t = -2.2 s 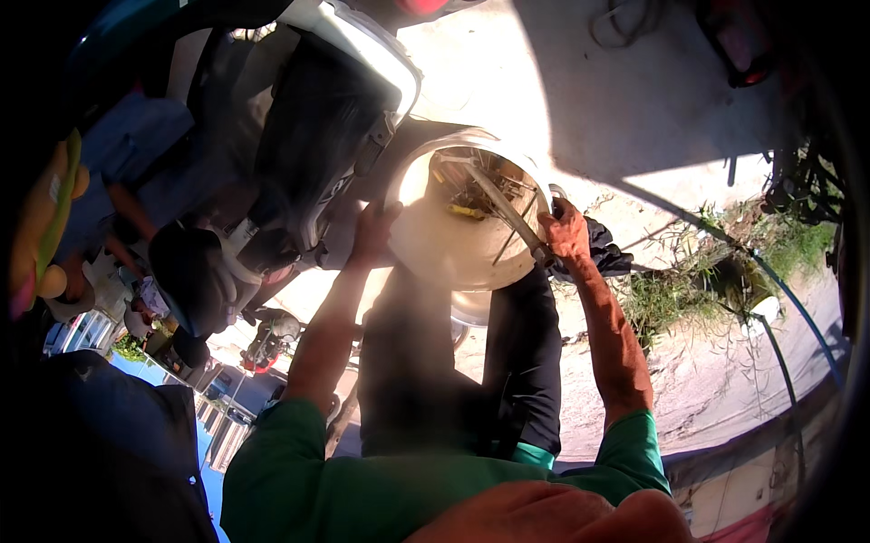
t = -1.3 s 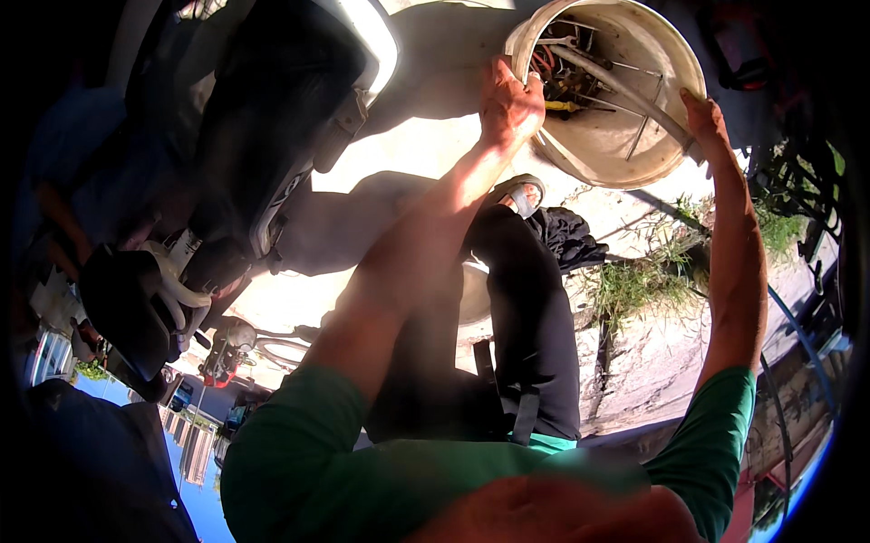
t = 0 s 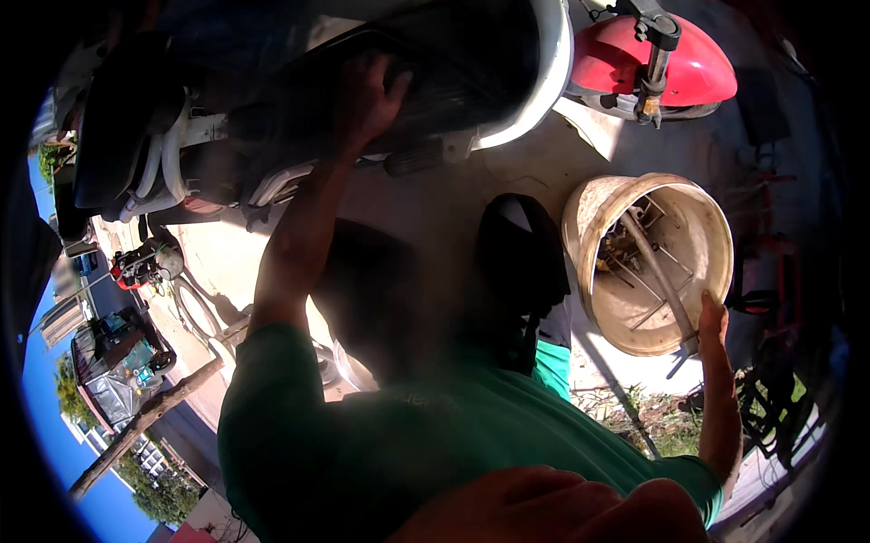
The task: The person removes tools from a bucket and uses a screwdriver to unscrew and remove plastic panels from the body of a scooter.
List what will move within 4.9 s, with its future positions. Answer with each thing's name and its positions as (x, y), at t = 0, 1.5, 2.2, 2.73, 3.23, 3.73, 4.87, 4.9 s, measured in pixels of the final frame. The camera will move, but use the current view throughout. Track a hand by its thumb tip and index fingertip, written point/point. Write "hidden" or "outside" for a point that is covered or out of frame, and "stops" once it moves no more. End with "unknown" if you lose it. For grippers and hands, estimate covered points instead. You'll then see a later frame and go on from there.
metal T-handle socket wrench: (670, 257) (670, 257) (670, 257) (664, 246) (673, 247) (652, 234) (685, 245) (685, 245)
right hand: (703, 291)/(706, 301) (699, 290)/(701, 294) (677, 275)/(678, 255) (691, 266)/(691, 262) (719, 263)/(716, 253) (666, 245)/(666, 234) (703, 277)/(707, 268) (703, 276)/(706, 268)

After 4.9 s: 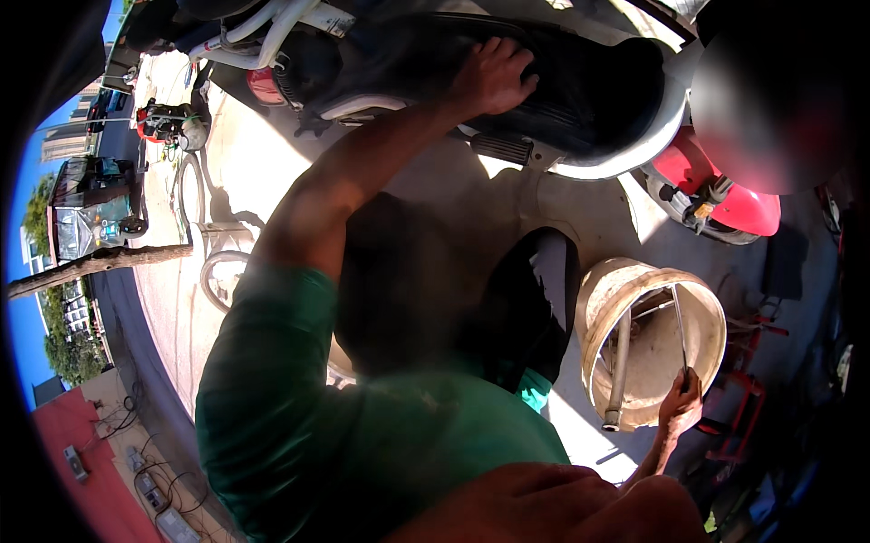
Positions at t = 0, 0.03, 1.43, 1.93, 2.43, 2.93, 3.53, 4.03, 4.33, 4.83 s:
metal T-handle socket wrench: (681, 339) (681, 339) (574, 43) (599, 46) (607, 45) (653, 68) (644, 61) (597, 38) (570, 37) (597, 49)
left hand: (531, 83)/(525, 60) (530, 83)/(524, 60) outside outside outside (703, 50)/(696, 21) (694, 64)/(644, 64) outside outside outside
right hand: (683, 375)/(689, 370) (683, 375)/(689, 369) (607, 242)/(624, 226) (606, 243)/(618, 233) (604, 245)/(615, 234) stops

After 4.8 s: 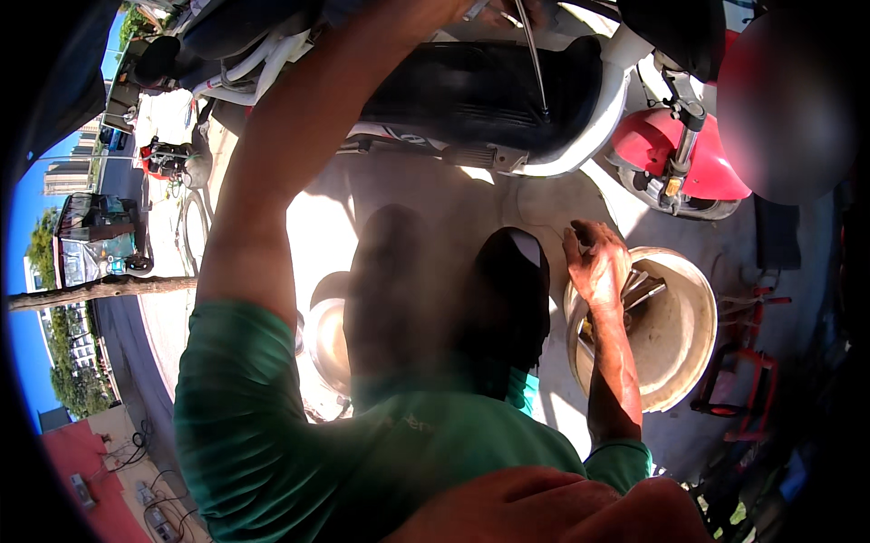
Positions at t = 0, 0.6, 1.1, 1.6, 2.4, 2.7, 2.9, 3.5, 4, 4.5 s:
metal T-handle socket wrench: (533, 52) (555, 56) (551, 48) (561, 19) (514, 58) outside outside (535, 2) (548, 8) (554, 6)
left hand: outside outside outside outside outside/(441, 13) outside outside outside outside outside
right hand: (573, 232)/(580, 223) (579, 233)/(584, 226) (586, 234)/(590, 227) (590, 238)/(593, 233) (582, 241)/(585, 233) stops

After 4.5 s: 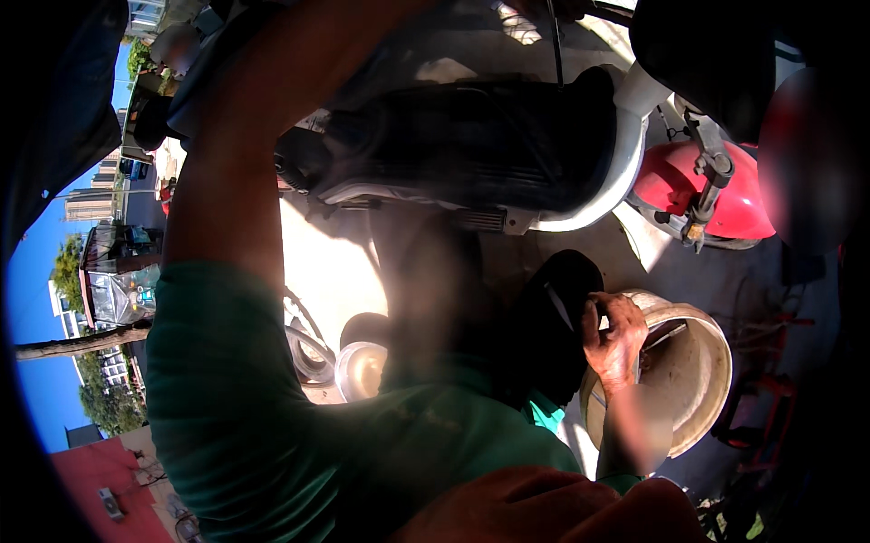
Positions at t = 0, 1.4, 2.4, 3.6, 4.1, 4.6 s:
metal T-handle socket wrench: (556, 41) (559, 40) (554, 29) (555, 37) (539, 36) (453, 62)
left hand: outside outside outside outside outside outside/(415, 1)
right hand: (594, 306)/(597, 296) (594, 305)/(597, 297) (594, 306)/(597, 296) (591, 305)/(594, 297) (596, 299)/(599, 288) (666, 354)/(668, 345)

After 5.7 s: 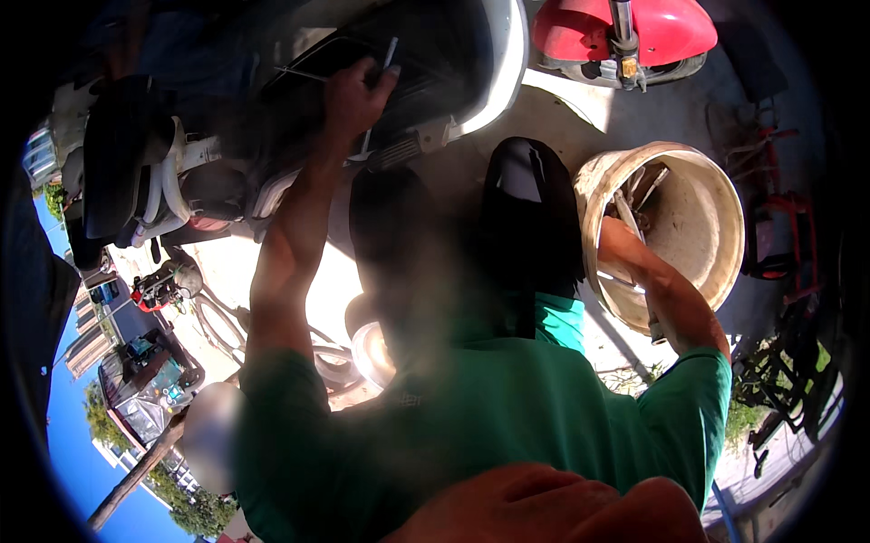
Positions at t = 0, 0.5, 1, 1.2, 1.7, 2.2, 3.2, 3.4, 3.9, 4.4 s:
yellow-handled screwdriver: (618, 233) (645, 226) (673, 217) (677, 233) (703, 227) (735, 219) (448, 35) (461, 31) (460, 42) (472, 41)
left hand: (399, 70)/(380, 75) (409, 72)/(392, 76) (410, 77)/(395, 78) (408, 77)/(385, 87) (403, 84)/(379, 91) (408, 77)/(385, 85) (413, 67)/(399, 72) (413, 69)/(399, 73) (419, 70)/(409, 70) (424, 73)/(409, 74)
right hand: (589, 243)/(589, 236) (599, 236)/(599, 224) (665, 231)/(666, 221) (667, 237)/(665, 237) (683, 263)/(692, 249) (779, 216)/(770, 222) (471, 1)/outside outside (476, 28)/(504, 26) (489, 40)/(500, 33)

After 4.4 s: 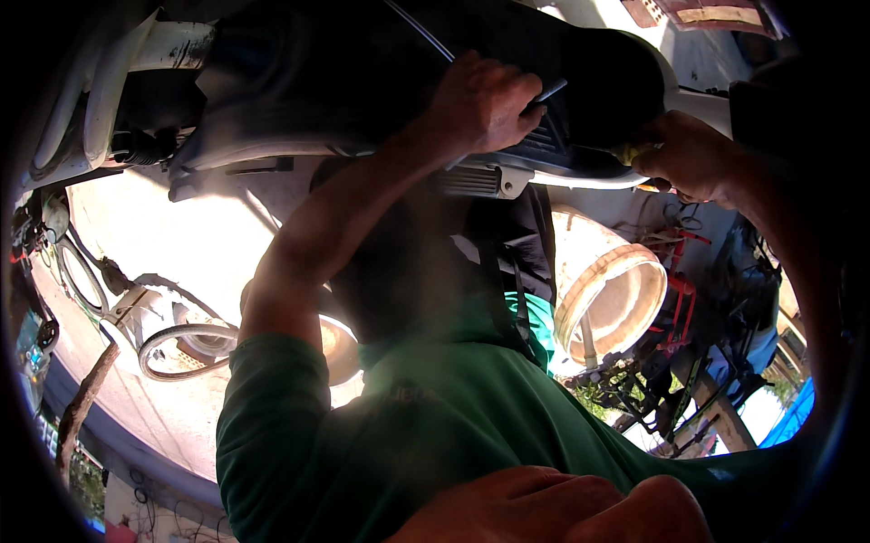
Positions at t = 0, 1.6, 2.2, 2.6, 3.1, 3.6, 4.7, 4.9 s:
metal T-handle socket wrench: (438, 45) (445, 30) (451, 31) (453, 29) (451, 29) (436, 34) (440, 17) (433, 10)
yellow-handled screwdriver: (625, 153) (633, 152) (627, 141) (641, 145) (635, 157) (634, 156) (639, 128) (632, 134)
left hand: (534, 112)/(517, 100) (543, 107)/(527, 94) (542, 101)/(526, 91) (541, 100)/(529, 91) (540, 101)/(529, 87) (537, 105)/(520, 89) (540, 93)/(525, 82) (537, 87)/(525, 76)
right hand: (640, 169)/(631, 148) (647, 163)/(642, 146) (661, 151)/(647, 132) (647, 152)/(658, 153) (647, 158)/(647, 149) (643, 167)/(642, 141) (649, 135)/(652, 112) (641, 135)/(650, 117)

